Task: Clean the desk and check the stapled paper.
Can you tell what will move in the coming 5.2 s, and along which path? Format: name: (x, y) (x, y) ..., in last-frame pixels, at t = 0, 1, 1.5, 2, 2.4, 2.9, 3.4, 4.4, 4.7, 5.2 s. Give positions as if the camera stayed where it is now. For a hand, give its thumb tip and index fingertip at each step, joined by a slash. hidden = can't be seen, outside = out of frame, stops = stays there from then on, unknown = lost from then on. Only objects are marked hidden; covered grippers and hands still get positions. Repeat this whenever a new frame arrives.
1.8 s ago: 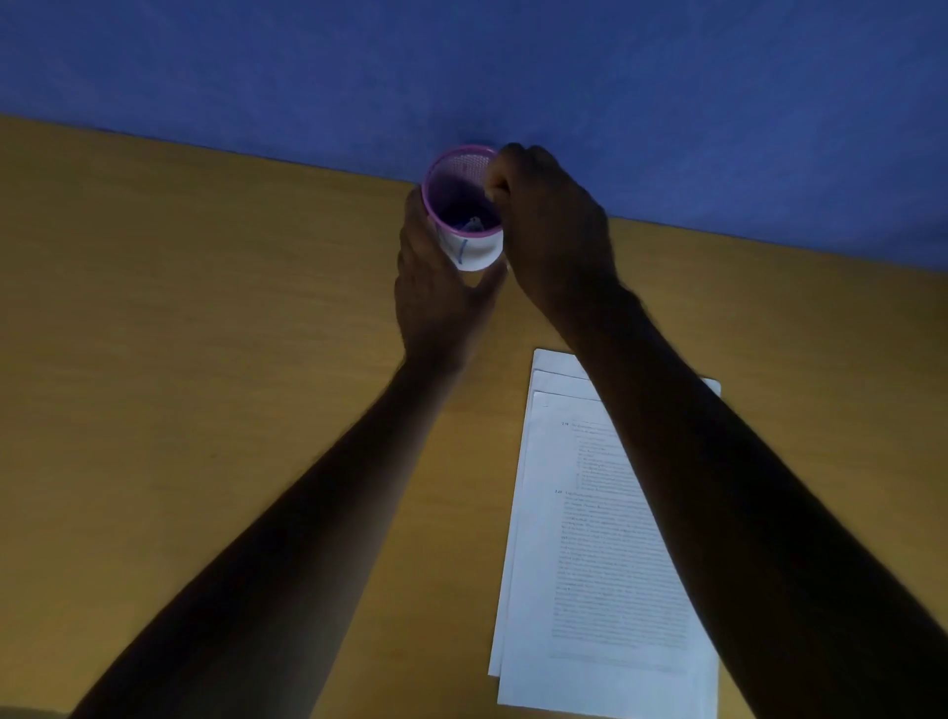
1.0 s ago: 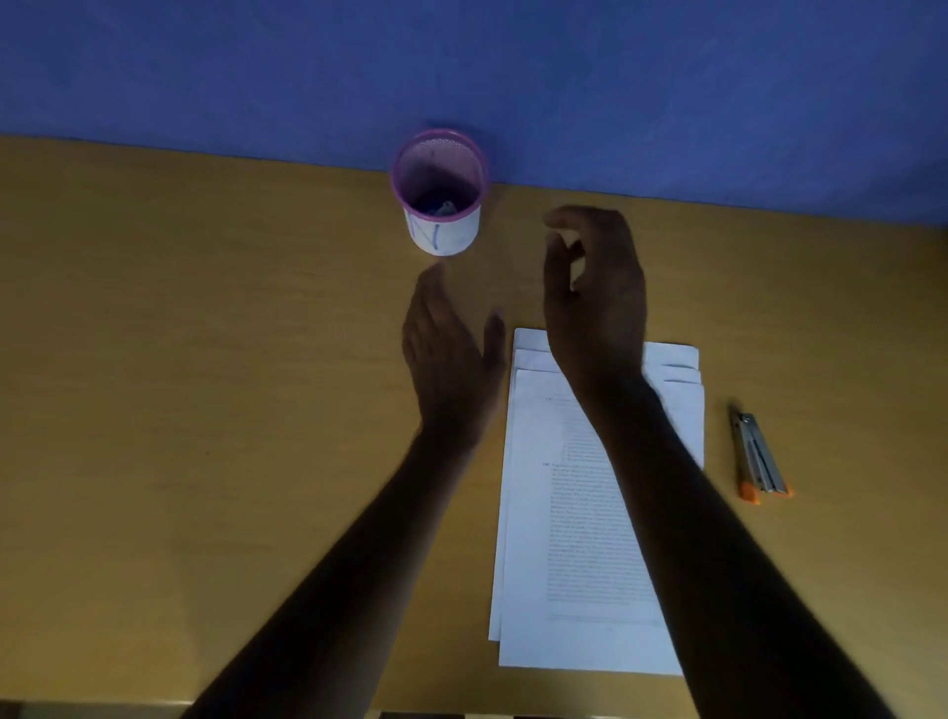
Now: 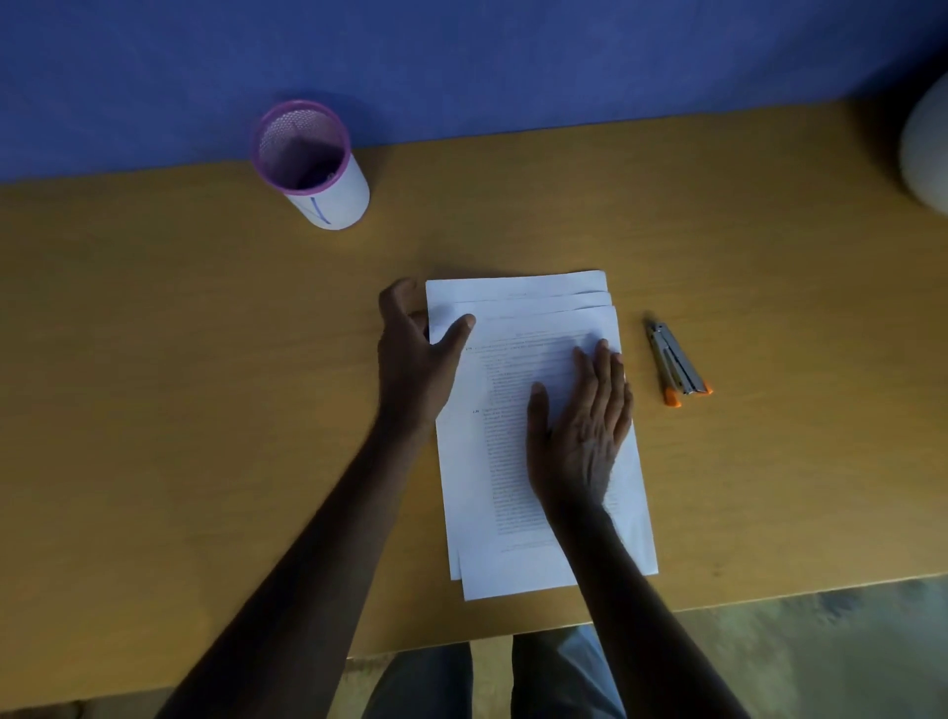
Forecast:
stack of printed paper sheets: (533, 427) (556, 239) (564, 247) (584, 220) (570, 254) (567, 259) (502, 206) (541, 324) (536, 326) (555, 296)
left hand: (471, 316)/(424, 290) (425, 151)/(449, 110) (458, 227)/(469, 199) (459, 188)/(464, 151) (472, 229)/(470, 185) (457, 235)/(462, 190) (408, 238)/(411, 190) (418, 337)/(422, 313) (413, 330)/(423, 313) (473, 195)/(482, 196)
right hand: (545, 385)/(589, 350) (688, 249)/(707, 202) (656, 285)/(679, 251) (659, 263)/(706, 200) (641, 290)/(670, 243) (635, 311)/(654, 270) (697, 343)/(704, 298) (644, 360)/(653, 333) (638, 362)/(647, 334) (638, 288)/(787, 163)

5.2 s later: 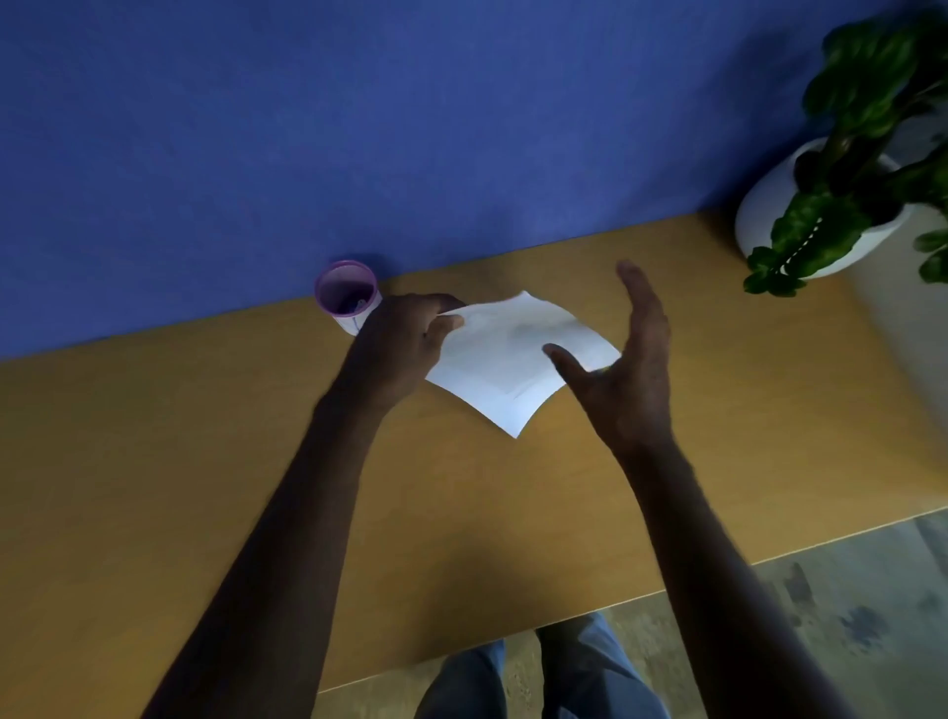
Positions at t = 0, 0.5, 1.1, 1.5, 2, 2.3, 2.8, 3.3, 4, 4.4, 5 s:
stack of printed paper sheets: (511, 356) (522, 344) (521, 347) (479, 407) (477, 433) (489, 432) (489, 429) (486, 429) (478, 425) (467, 420) (459, 425)
grey stapler with orange tips: hidden hidden hidden (617, 396) (622, 389) (641, 350) (565, 319) (537, 340) (528, 337) (591, 335) (571, 309)
left hand: (458, 309)/(463, 307) (430, 287)/(430, 274) (447, 319)/(462, 309) (448, 331)/(452, 346) (461, 356)/(458, 356) (479, 355)/(476, 351) (491, 349)/(486, 347) (501, 352)/(492, 349) (489, 351)/(481, 345) (467, 343)/(462, 346) (452, 344)/(447, 344)
right hand: (552, 345)/(608, 277) (585, 333)/(583, 312) (571, 371)/(570, 349) (614, 415)/(637, 382) (614, 402)/(632, 391) (626, 324)/(641, 338) (547, 331)/(557, 310) (513, 360)/(522, 323) (500, 345)/(514, 329) (578, 341)/(591, 317) (584, 334)/(581, 297)

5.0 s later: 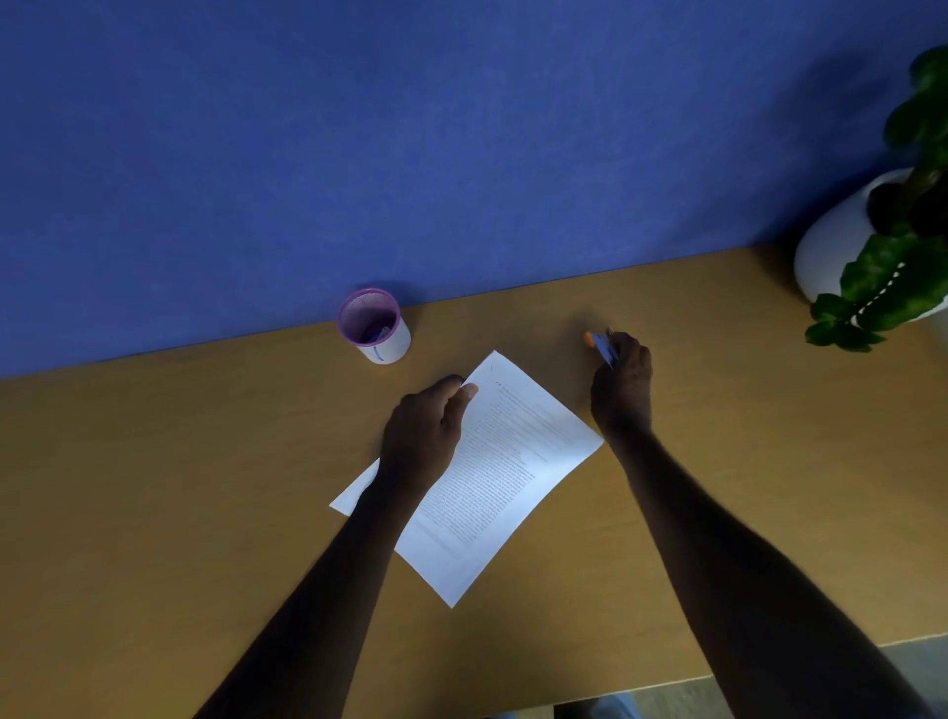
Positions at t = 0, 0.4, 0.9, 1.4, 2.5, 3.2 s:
stack of printed paper sheets: (474, 473) (471, 465) (500, 437) (506, 434) (500, 443) (499, 446)
left hand: (471, 385)/(467, 383) (468, 379)/(465, 376) (435, 364)/(425, 404) (438, 409)/(445, 430) (441, 483)/(424, 490) (443, 498)/(425, 484)
right hand: (617, 376)/(616, 335) (614, 354)/(614, 338) (619, 408)/(571, 416) (584, 476)/(580, 458) (558, 477)/(579, 431) (558, 477)/(577, 433)

